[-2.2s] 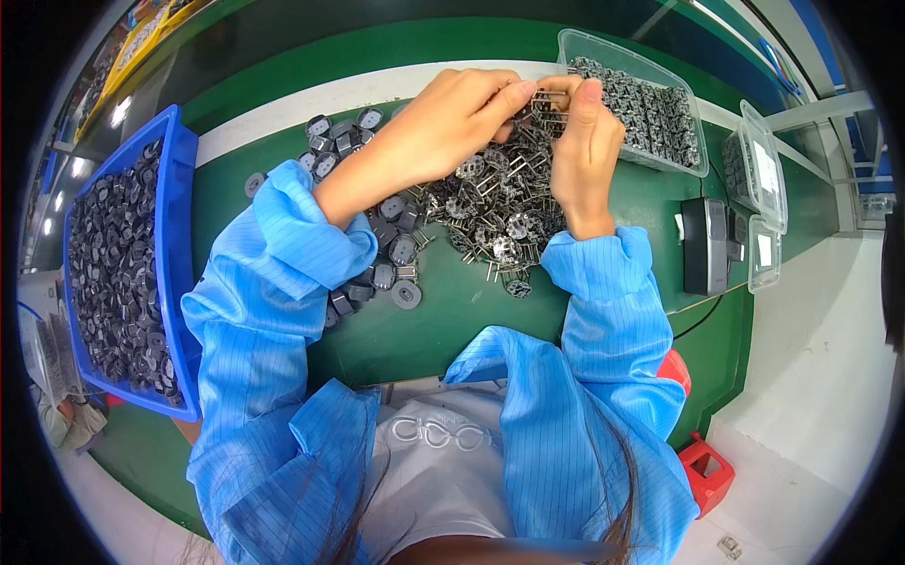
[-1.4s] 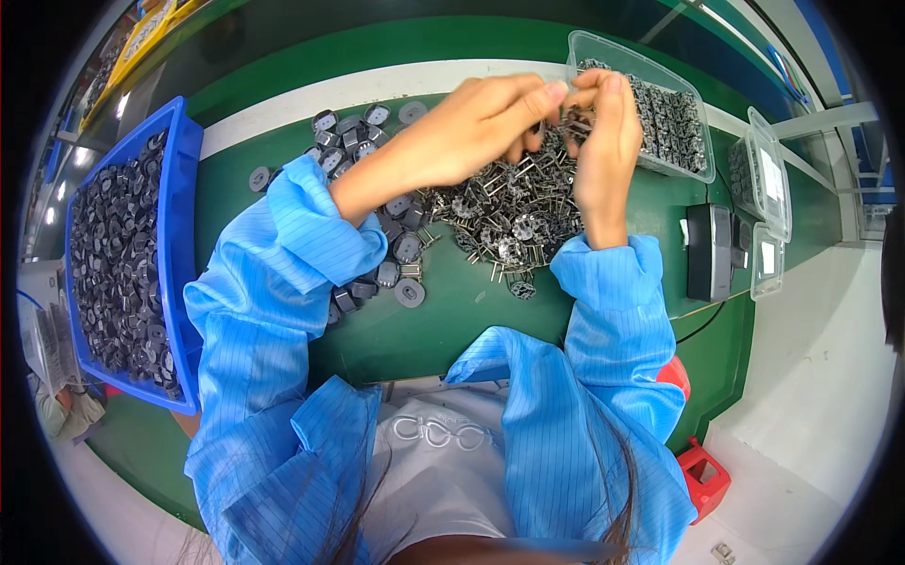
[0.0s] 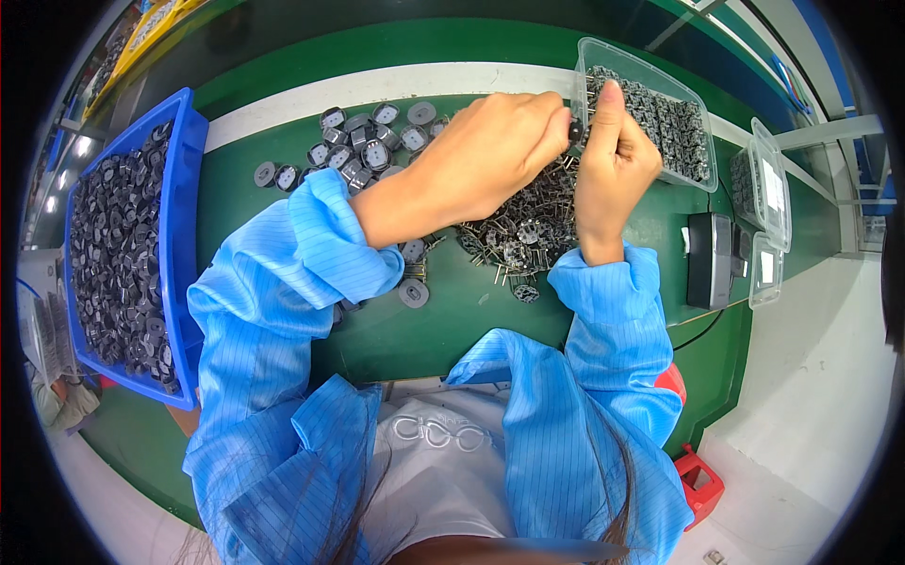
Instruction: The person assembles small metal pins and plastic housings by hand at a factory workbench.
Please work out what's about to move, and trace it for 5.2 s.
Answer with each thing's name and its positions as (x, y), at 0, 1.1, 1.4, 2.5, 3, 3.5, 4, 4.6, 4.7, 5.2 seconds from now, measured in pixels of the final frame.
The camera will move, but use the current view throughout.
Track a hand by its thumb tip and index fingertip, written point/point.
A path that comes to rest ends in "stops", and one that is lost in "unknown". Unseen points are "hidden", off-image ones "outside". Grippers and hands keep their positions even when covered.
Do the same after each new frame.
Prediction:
stack of metal pin inserts: (580, 130) (687, 123) (686, 119) hidden hidden hidden hidden hidden hidden hidden
stack of metal pin inserts: hidden hidden hidden (561, 105) (577, 107) (566, 117) (577, 111) (573, 117) (608, 115) (591, 116)
left hand: (573, 123)/(535, 131) (552, 114)/(531, 127) (549, 119)/(535, 126) (540, 80)/(539, 79) (569, 82)/(532, 122) (540, 65)/(513, 116) (558, 104)/(534, 129) (567, 76)/(551, 113) (556, 63)/(550, 119) (575, 126)/(545, 135)
right hand: (608, 88)/(584, 129) (680, 134)/(707, 141) (679, 129)/(708, 138) (528, 122)/(571, 71) (568, 128)/(589, 80) (548, 129)/(570, 88) (566, 126)/(588, 86) (538, 123)/(566, 95) (556, 111)/(587, 95) (566, 133)/(601, 66)

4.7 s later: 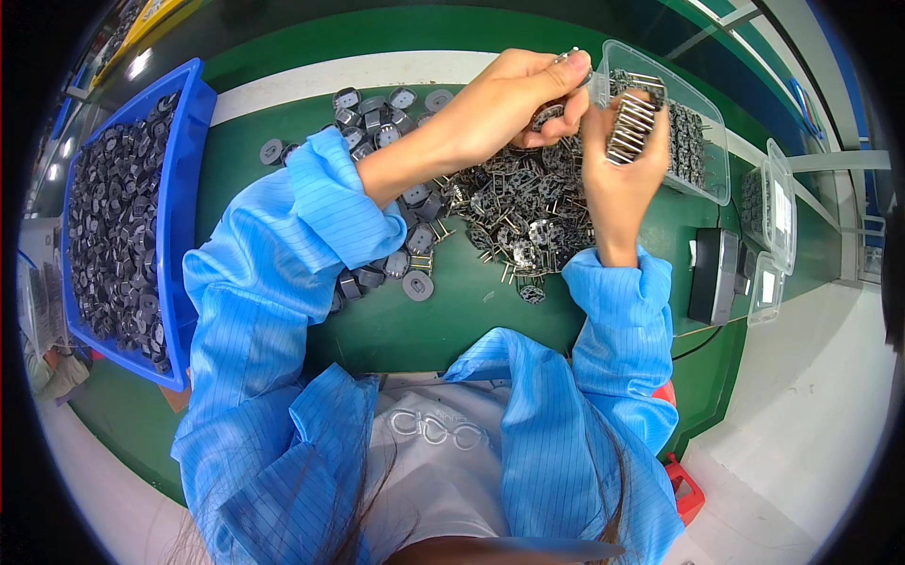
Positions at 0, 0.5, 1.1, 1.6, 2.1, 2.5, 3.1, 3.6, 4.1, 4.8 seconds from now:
stack of metal pin inserts: (632, 121) (616, 121) (599, 114) (596, 110) (611, 116) (612, 113) (634, 114) (621, 108) (638, 120) (632, 117)
left hand: (589, 63)/(576, 119) (600, 129)/(566, 135) (586, 106)/(559, 105) (599, 110)/(567, 115) (612, 97)/(580, 137) (603, 123)/(559, 110) (588, 86)/(565, 122) (598, 134)/(561, 125) (601, 143)/(553, 144) (589, 154)/(568, 141)
right hand: (580, 112)/(613, 99) (588, 135)/(631, 71) (554, 139)/(602, 85) (613, 101)/(602, 119) (650, 112)/(594, 120) (631, 108)/(623, 121) (673, 109)/(619, 121) (638, 115)/(621, 138) (678, 126)/(621, 120) (670, 128)/(618, 120)

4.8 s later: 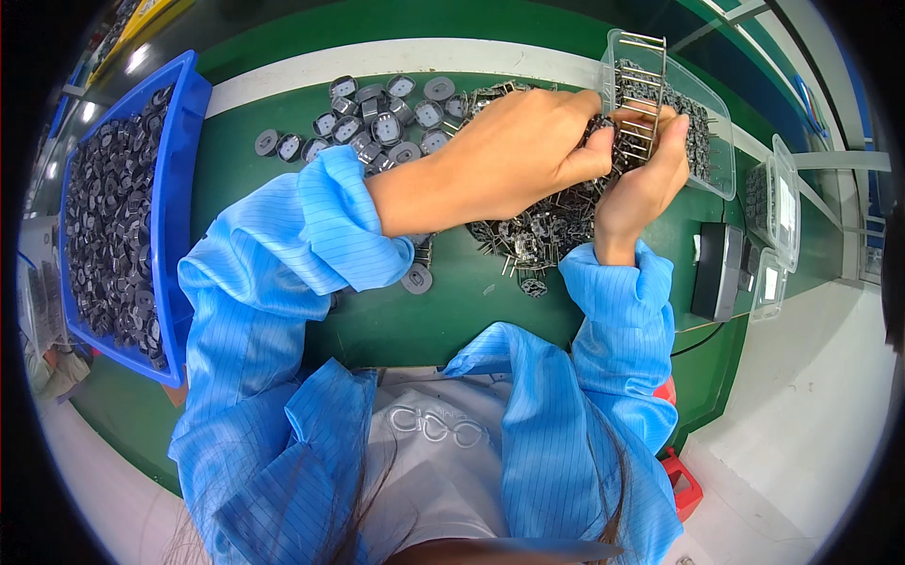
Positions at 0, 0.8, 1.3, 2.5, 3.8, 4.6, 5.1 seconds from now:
stack of metal pin inserts: (639, 107) (649, 111) (618, 103) (598, 157) (581, 161) (593, 202) (600, 164)
left hand: (595, 144)/(573, 131) (589, 136)/(569, 126) (611, 104)/(568, 86) (588, 132)/(574, 114) (583, 153)/(569, 139) (589, 182)/(552, 173) (579, 195)/(584, 129)
right hand: (679, 119)/(624, 110) (682, 123)/(622, 120) (668, 103)/(619, 114) (600, 106)/(581, 169) (598, 102)/(556, 150) (584, 133)/(563, 201) (669, 104)/(562, 132)

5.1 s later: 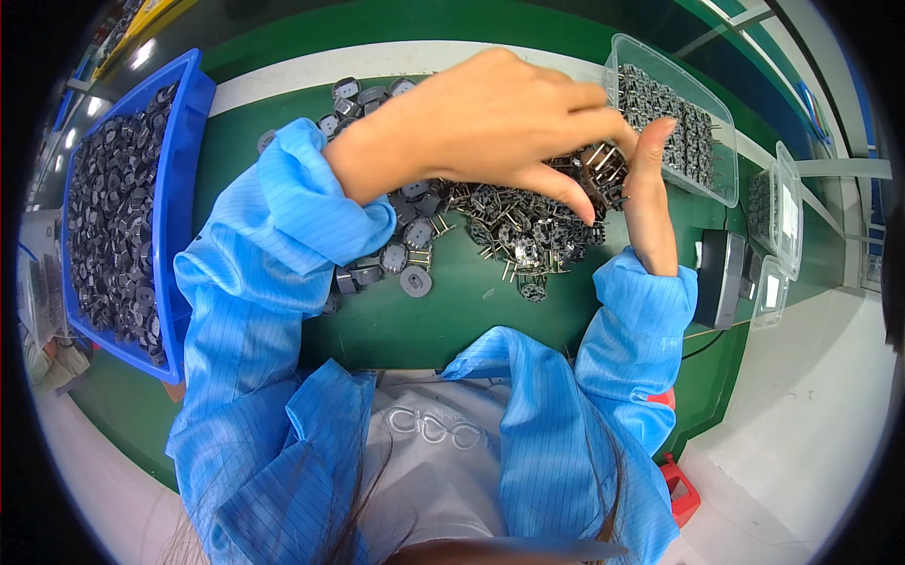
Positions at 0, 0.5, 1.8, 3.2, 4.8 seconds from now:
stack of metal pin inserts: (604, 169) (601, 135) hidden (702, 140) hidden
left hand: (582, 201)/(588, 135) (591, 144)/(568, 106) (587, 115)/(554, 106) (559, 82)/(532, 77) (586, 82)/(588, 69)
right hand: (673, 110)/(566, 136) (630, 97)/(590, 117) (681, 106)/(655, 86) (692, 150)/(715, 156) (622, 98)/(603, 89)

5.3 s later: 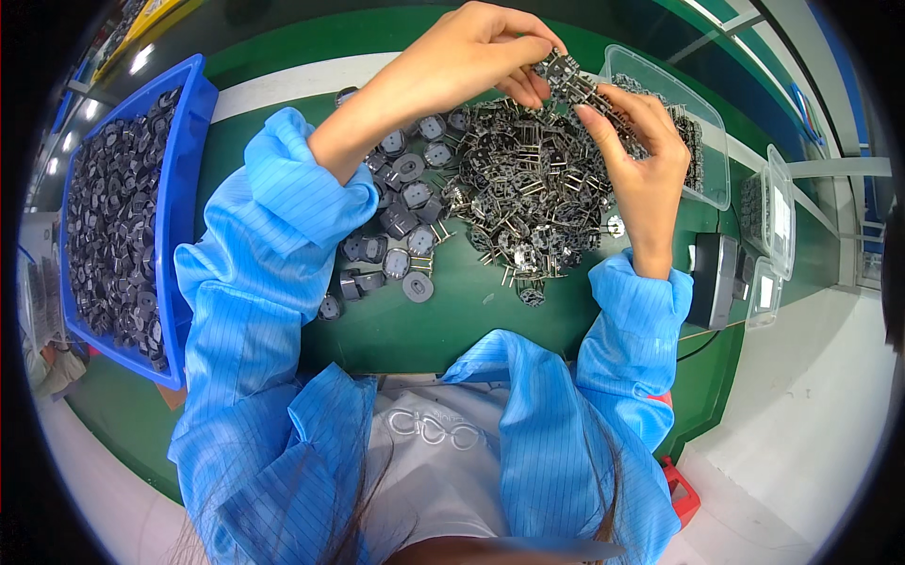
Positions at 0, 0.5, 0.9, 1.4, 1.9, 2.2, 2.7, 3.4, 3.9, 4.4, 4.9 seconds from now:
stack of metal pin inserts: (587, 96) (594, 81) (618, 105) (620, 109) (621, 109) (602, 125) (599, 154) (610, 148) (635, 149) (617, 171) (614, 158)
left hand: (552, 48)/(557, 61) (577, 70)/(577, 62) (569, 68)/(581, 59) (580, 83)/(585, 66) (590, 92)/(591, 75) (596, 122)/(592, 106) (608, 131)/(572, 141) (616, 130)/(601, 152) (593, 158)/(567, 156) (600, 183)/(594, 148) (591, 171)/(583, 131)
right hand: (581, 114)/(599, 89) (689, 112)/(711, 99) (616, 112)/(634, 85) (613, 116)/(628, 90) (605, 113)/(632, 87) (617, 110)/(609, 132) (624, 115)/(589, 139) (628, 112)/(598, 138) (678, 104)/(639, 163) (658, 111)/(608, 96) (675, 122)/(633, 137)

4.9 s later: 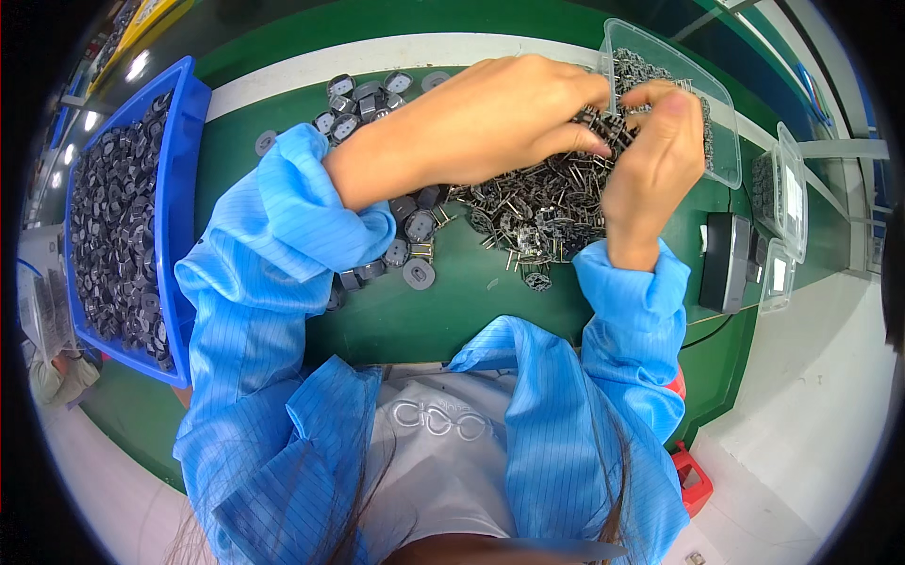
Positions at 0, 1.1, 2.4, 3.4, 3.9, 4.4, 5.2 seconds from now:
stack of metal pin inserts: (614, 130) (620, 127) (617, 126) (610, 102) (616, 118) (611, 138) (618, 124)
left hand: (590, 145)/(579, 103) (615, 125)/(598, 137) (617, 103)/(586, 122) (593, 60)/(569, 111) (615, 94)/(584, 146) (612, 162)/(581, 128) (603, 103)/(561, 115)
right hand: (676, 89)/(634, 108) (662, 81)/(628, 118) (642, 85)/(585, 128) (653, 80)/(583, 120) (662, 85)/(596, 124) (708, 160)/(611, 36) (656, 90)/(610, 104)

